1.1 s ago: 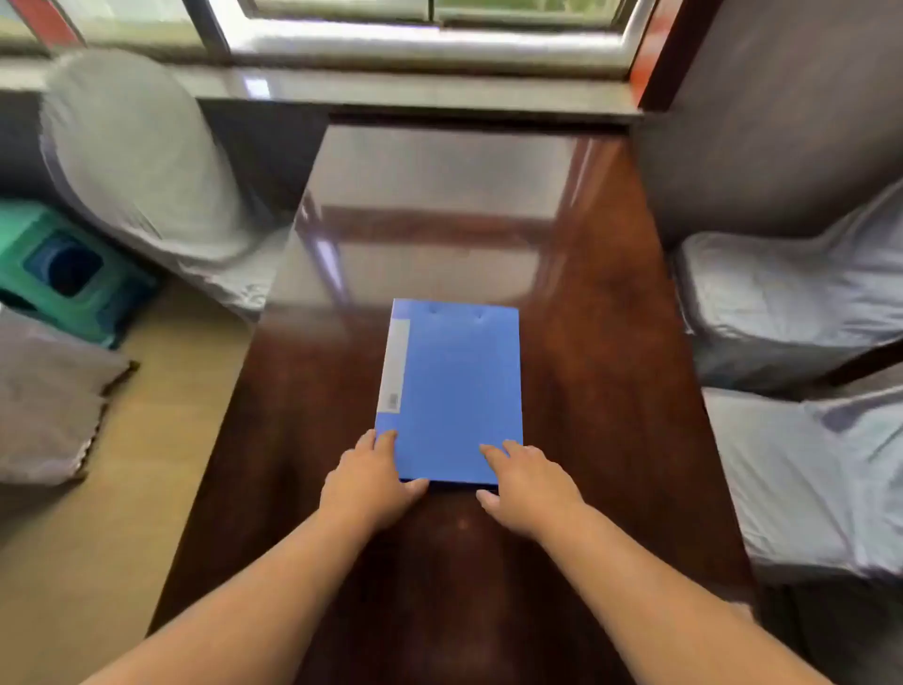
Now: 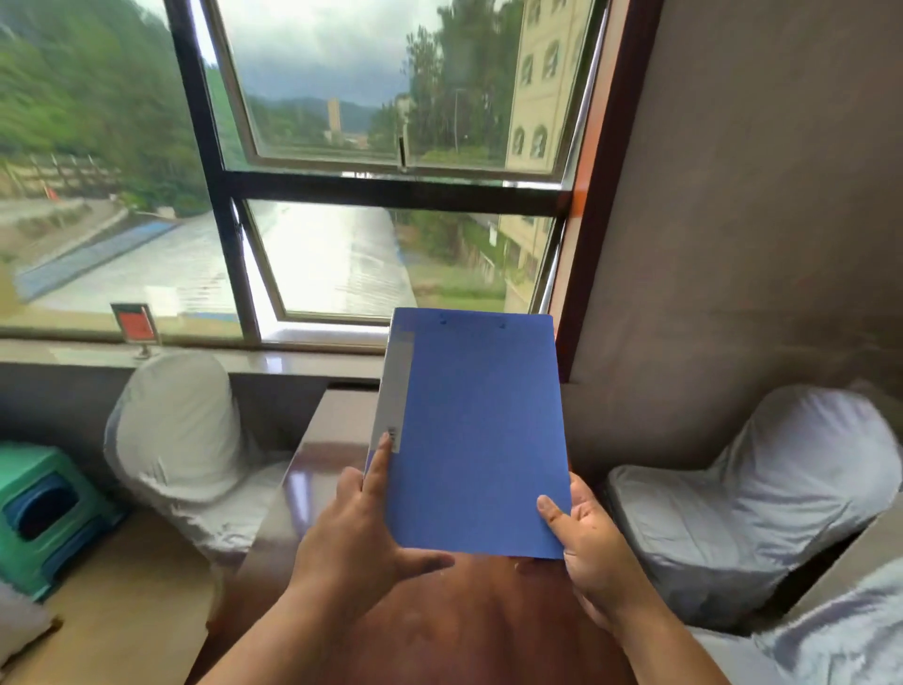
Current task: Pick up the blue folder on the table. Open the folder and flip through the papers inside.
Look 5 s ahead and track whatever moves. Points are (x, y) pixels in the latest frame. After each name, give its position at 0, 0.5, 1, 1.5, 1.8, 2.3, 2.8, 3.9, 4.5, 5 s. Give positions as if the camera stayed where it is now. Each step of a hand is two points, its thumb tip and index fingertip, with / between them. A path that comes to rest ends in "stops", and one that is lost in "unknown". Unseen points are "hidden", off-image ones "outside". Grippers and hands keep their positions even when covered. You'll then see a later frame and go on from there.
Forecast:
blue folder: (473, 431) (489, 400) (385, 366) (375, 378) (373, 372) (407, 362) (364, 358) (369, 352) (393, 346) (408, 329)
sheaf of printed drink menu pages: hidden hidden (512, 384) (503, 386) (488, 375) (453, 360) (423, 358) (416, 352) (446, 341) (444, 324)
left hand: (456, 565)/(381, 427) (380, 471)/(386, 453) (322, 445)/(364, 510) (503, 487)/(463, 421) (494, 472)/(473, 454) (309, 417)/(323, 433) (517, 486)/(481, 414) (479, 463)/(454, 424) (360, 384)/(375, 416) (338, 436)/(350, 501)
right hand: (536, 500)/(528, 472) (560, 465)/(548, 441) (588, 462)/(569, 439) (565, 459)/(546, 435) (572, 453)/(545, 436) (618, 444)/(589, 423) (574, 438)/(543, 421) (591, 428)/(556, 410) (621, 434)/(576, 416) (642, 422)/(599, 399)

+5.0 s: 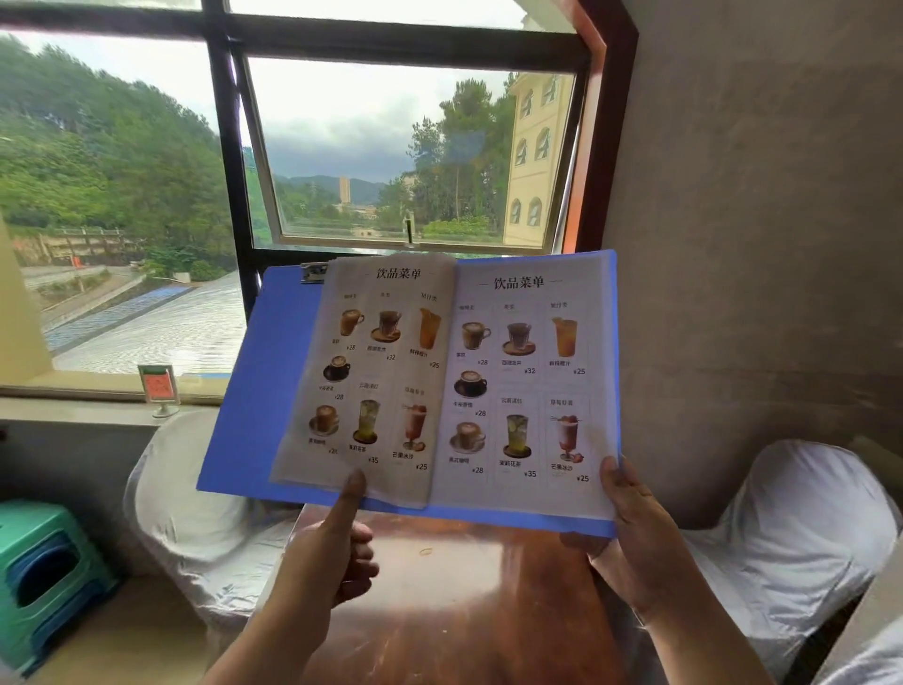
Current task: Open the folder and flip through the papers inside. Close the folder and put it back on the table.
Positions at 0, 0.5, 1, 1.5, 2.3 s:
blue folder: (416, 388) (383, 390) (473, 408) (479, 423) outside
left hand: (359, 476)/(366, 535) (345, 461)/(345, 439) (396, 463)/(387, 457) (416, 493)/(409, 493) outside
right hand: (604, 463)/(571, 444) (592, 468)/(562, 451) (582, 446)/(530, 449) (553, 489)/(549, 465) outside

